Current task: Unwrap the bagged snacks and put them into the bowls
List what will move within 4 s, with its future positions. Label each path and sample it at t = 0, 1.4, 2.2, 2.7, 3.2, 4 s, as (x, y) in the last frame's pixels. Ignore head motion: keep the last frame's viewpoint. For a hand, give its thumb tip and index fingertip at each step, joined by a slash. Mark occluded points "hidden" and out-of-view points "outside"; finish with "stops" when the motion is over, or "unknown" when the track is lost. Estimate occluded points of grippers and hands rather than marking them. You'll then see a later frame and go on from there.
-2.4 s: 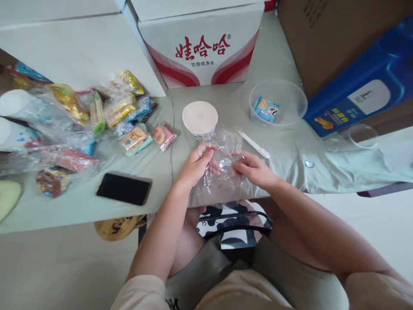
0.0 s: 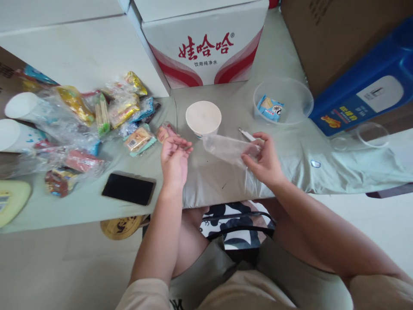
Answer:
clear plastic wrap: (166, 132) (166, 132) (241, 150) (239, 147) (242, 151) (240, 158)
red and pink snack packets: (166, 132) (166, 132) (240, 150) (236, 145) (231, 151) (228, 174)
white utility knife: (248, 136) (248, 136) (251, 138) (246, 148) (271, 148) (301, 148)
right hand: (241, 157)/(246, 143) (233, 157)/(233, 162) (261, 145)/(255, 140) (260, 149)/(249, 150) (272, 152)/(269, 141) (267, 153)/(262, 153)

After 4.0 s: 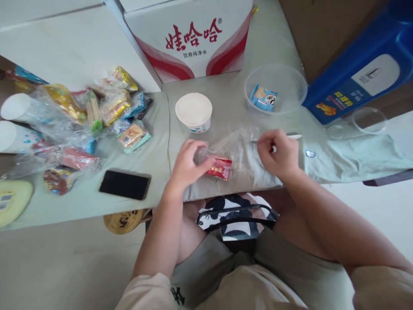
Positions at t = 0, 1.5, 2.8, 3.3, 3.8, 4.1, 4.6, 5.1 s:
clear plastic wrap: (231, 151) (222, 143) (221, 152) (218, 152) (204, 161) (211, 146) (220, 139) (206, 143)
red and pink snack packets: (219, 168) (222, 158) (308, 92) (279, 96) stops
left hand: (210, 156)/(202, 148) (218, 154)/(214, 162) (206, 147)/(200, 159) (211, 150)/(201, 164) (169, 139)/(181, 160) (178, 137)/(175, 155) (199, 138)/(193, 143) (184, 140)/(180, 146)
right hand: (257, 145)/(252, 145) (221, 164)/(223, 142) (290, 94)/(283, 81) (230, 152)/(235, 122) (229, 148)/(224, 137) (235, 140)/(237, 141) (257, 128)/(254, 128) (242, 159)/(239, 153)

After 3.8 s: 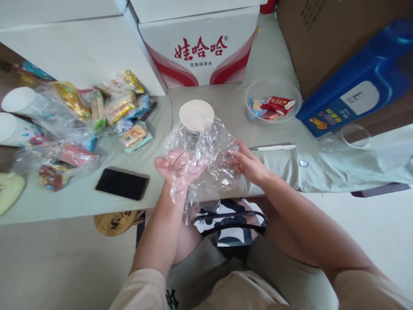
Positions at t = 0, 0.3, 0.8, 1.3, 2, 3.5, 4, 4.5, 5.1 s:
clear plastic wrap: (203, 164) (212, 150) (220, 144) (208, 147) (215, 153) (218, 145) (204, 184) (211, 194) (216, 153)
left hand: (172, 141)/(182, 162) (181, 139)/(176, 157) (201, 142)/(194, 146) (188, 142)/(182, 148) (188, 137)/(177, 138) (192, 145)/(193, 151) (206, 160)/(205, 168) (197, 160)/(198, 166) (203, 152)/(212, 142)
right hand: (228, 153)/(224, 143) (235, 146)/(236, 147) (255, 136)/(252, 136) (240, 164)/(237, 158) (252, 138)/(251, 135) (248, 148)/(249, 151) (213, 181)/(209, 163) (219, 185)/(218, 181) (218, 157)/(220, 160)

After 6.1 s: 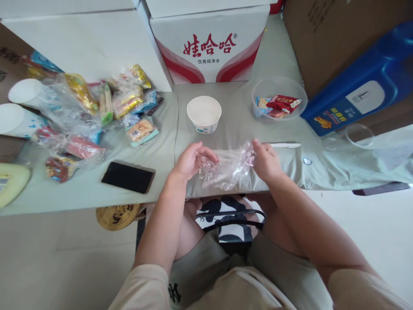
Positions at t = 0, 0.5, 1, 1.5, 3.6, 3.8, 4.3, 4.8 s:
clear plastic wrap: (226, 166) (230, 156) (225, 154) (231, 144) hidden hidden hidden hidden
white utility knife: (285, 145) (285, 145) (285, 145) (285, 145) (285, 145) (285, 145) (271, 140) (249, 146)
clear plastic wrap: (142, 132) (142, 132) (142, 132) (142, 132) hidden (226, 145) (215, 128) (222, 131)
mint green nut packet: (145, 137) (145, 137) (145, 137) (145, 137) hidden (225, 144) (212, 127) (218, 129)
left hand: (209, 144)/(212, 157) (219, 155)/(214, 146) (202, 140)/(203, 142) (222, 145)/(216, 140) (216, 159)/(223, 164) (226, 154)/(232, 149) (227, 135)/(222, 130) (209, 126)/(220, 125)

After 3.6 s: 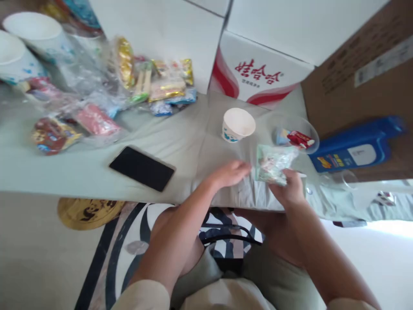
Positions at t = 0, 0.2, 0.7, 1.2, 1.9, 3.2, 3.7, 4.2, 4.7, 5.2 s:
white utility knife: (301, 175) (301, 175) (293, 165) (287, 165) (301, 168) stops
clear plastic wrap: hidden (273, 160) (272, 141) (272, 146) (261, 156) (272, 158) (262, 164) (265, 162) (275, 166) (271, 166)
mint green nut packet: hidden (269, 159) (263, 139) (263, 144) (254, 157) (264, 160) (260, 149) stops
left hand: (253, 171)/(252, 177) (271, 169)/(266, 165) (266, 151)/(256, 145) (255, 139)/(255, 140) (240, 153)/(237, 148) (244, 157)/(240, 145) (238, 150)/(233, 143) (242, 155)/(239, 157) (256, 154)/(248, 155) (254, 153)/(245, 155)

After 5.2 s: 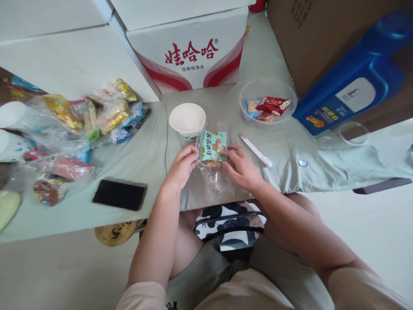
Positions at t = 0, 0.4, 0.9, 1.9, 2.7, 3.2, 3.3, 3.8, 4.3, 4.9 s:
clear plastic wrap: (214, 165) (209, 170) (210, 160) (173, 158) (168, 174) (183, 175) (186, 175) (192, 175) stops
mint green nut packet: (214, 146) (211, 145) (225, 138) (216, 134) (216, 134) (242, 122) (228, 123) (224, 126) (222, 128) (222, 136)
small orange wrapped snack: (214, 163) (213, 162) (220, 155) (231, 142) (219, 165) (232, 141) (227, 142) (233, 136) (232, 133) (223, 144)
left hand: (201, 153)/(196, 157) (199, 157)/(194, 158) (197, 157)/(195, 161) (136, 161)/(139, 167) (125, 170)/(127, 174) (131, 168)/(131, 172) (133, 167)/(133, 171) (137, 164)/(136, 169) (142, 163)/(141, 167) (144, 160)/(142, 167)
right hand: (222, 163)/(219, 154) (219, 165)/(216, 151) (215, 167)/(219, 156) (235, 148)/(234, 144) (213, 177)/(216, 155) (228, 151)/(233, 134) (226, 150)/(228, 135) (231, 146)/(234, 130) (229, 141)/(231, 128) (222, 154)/(225, 136)

